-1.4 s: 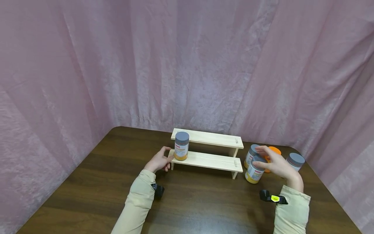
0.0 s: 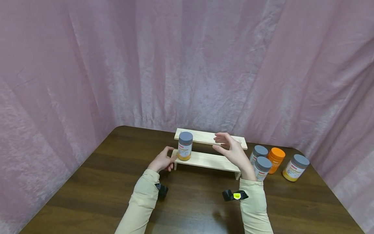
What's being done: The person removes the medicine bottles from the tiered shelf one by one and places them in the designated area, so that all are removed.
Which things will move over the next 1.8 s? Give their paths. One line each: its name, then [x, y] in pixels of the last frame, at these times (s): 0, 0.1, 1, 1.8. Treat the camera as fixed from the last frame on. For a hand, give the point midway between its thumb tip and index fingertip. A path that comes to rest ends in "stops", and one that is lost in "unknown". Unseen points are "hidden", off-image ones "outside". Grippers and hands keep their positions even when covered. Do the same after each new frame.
right hand: [212, 140] [208, 140] [187, 141] [187, 141]

